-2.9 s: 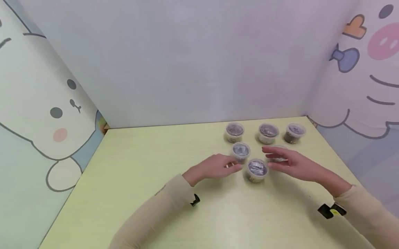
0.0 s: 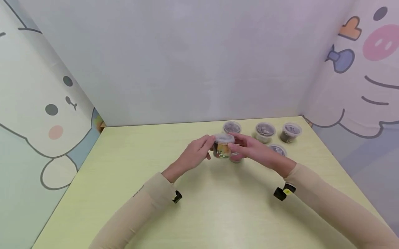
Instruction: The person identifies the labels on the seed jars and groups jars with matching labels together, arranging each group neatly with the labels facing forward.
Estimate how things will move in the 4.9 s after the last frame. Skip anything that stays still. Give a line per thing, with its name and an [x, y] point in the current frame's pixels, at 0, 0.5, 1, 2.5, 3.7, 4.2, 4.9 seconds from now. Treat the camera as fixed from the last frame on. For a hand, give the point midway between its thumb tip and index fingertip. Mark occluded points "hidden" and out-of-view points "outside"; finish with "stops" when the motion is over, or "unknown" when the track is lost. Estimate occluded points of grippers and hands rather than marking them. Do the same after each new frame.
seed jar with orange label: [224, 146] [209, 139] [210, 137] [207, 135] [201, 134] [197, 135] [187, 138]
left hand: [216, 144] [203, 136] [203, 134] [203, 130] [198, 129] [194, 130] [183, 132]
right hand: [228, 140] [215, 134] [214, 131] [210, 128] [205, 127] [201, 128] [190, 133]

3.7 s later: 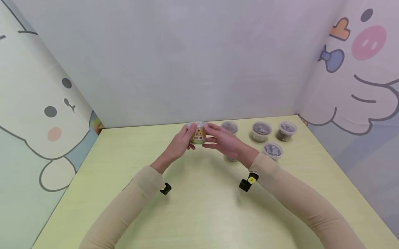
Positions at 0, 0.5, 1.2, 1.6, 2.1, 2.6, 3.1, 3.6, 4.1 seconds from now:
seed jar with orange label: [198, 133] [195, 134] [185, 138] [175, 132] [174, 132] [173, 132] stops
left hand: [196, 129] [192, 130] [181, 132] [169, 128] [167, 128] [166, 127] [165, 128] stops
right hand: [202, 126] [198, 128] [188, 132] [180, 129] [178, 129] [178, 129] [176, 129] stops

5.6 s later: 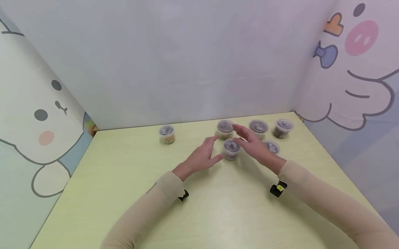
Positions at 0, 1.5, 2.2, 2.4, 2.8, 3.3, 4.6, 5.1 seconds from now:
seed jar with purple label: [231, 149] [231, 149] [229, 151] [224, 149] [216, 142] [212, 142] [210, 141] [209, 140]
left hand: [221, 145] [228, 149] [225, 146] [220, 141] [211, 134] [205, 133] stops

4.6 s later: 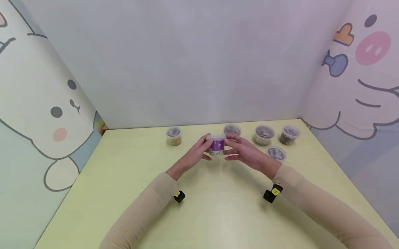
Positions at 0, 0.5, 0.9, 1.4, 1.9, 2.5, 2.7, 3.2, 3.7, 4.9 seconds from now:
seed jar with purple label: [217, 145] [215, 144] [214, 144] [213, 143] [211, 141] [209, 142] [207, 141] [207, 142] [207, 142] [199, 145]
left hand: [212, 137] [212, 138] [211, 139] [209, 138] [207, 138] [203, 134] [203, 135] [202, 136] [200, 137] [192, 140]
right hand: [226, 139] [222, 138] [221, 138] [219, 138] [217, 137] [213, 138] [214, 138] [213, 137] [214, 137] [204, 141]

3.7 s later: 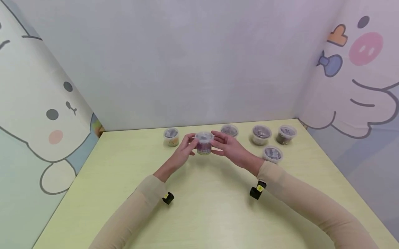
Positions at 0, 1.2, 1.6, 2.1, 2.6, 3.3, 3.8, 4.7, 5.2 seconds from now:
seed jar with purple label: [204, 142] [196, 146] [182, 152] [171, 157] stops
left hand: [197, 138] [190, 141] [175, 146] [164, 154] [163, 156] [163, 157] [165, 156] [163, 151] [181, 150]
right hand: [211, 138] [201, 142] [186, 148] [172, 154] [171, 158] [171, 157] [171, 157] [173, 156] [200, 158]

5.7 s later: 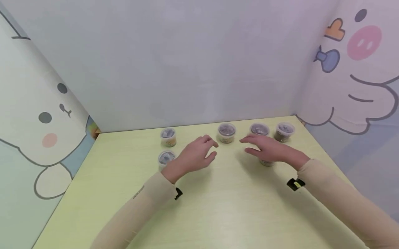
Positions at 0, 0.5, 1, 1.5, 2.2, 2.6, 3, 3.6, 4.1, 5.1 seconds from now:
seed jar with purple label: [267, 162] [267, 162] [267, 162] [271, 153] [269, 154] [265, 154] [257, 153] [235, 149] [216, 148] [204, 148]
left hand: [217, 151] [253, 147] [268, 148] [272, 151] [269, 153] [265, 154] [259, 149] [235, 141] [214, 139] [202, 140]
right hand: [244, 147] [271, 142] [275, 144] [273, 146] [270, 149] [267, 150] [263, 145] [246, 143] [226, 141] [212, 142]

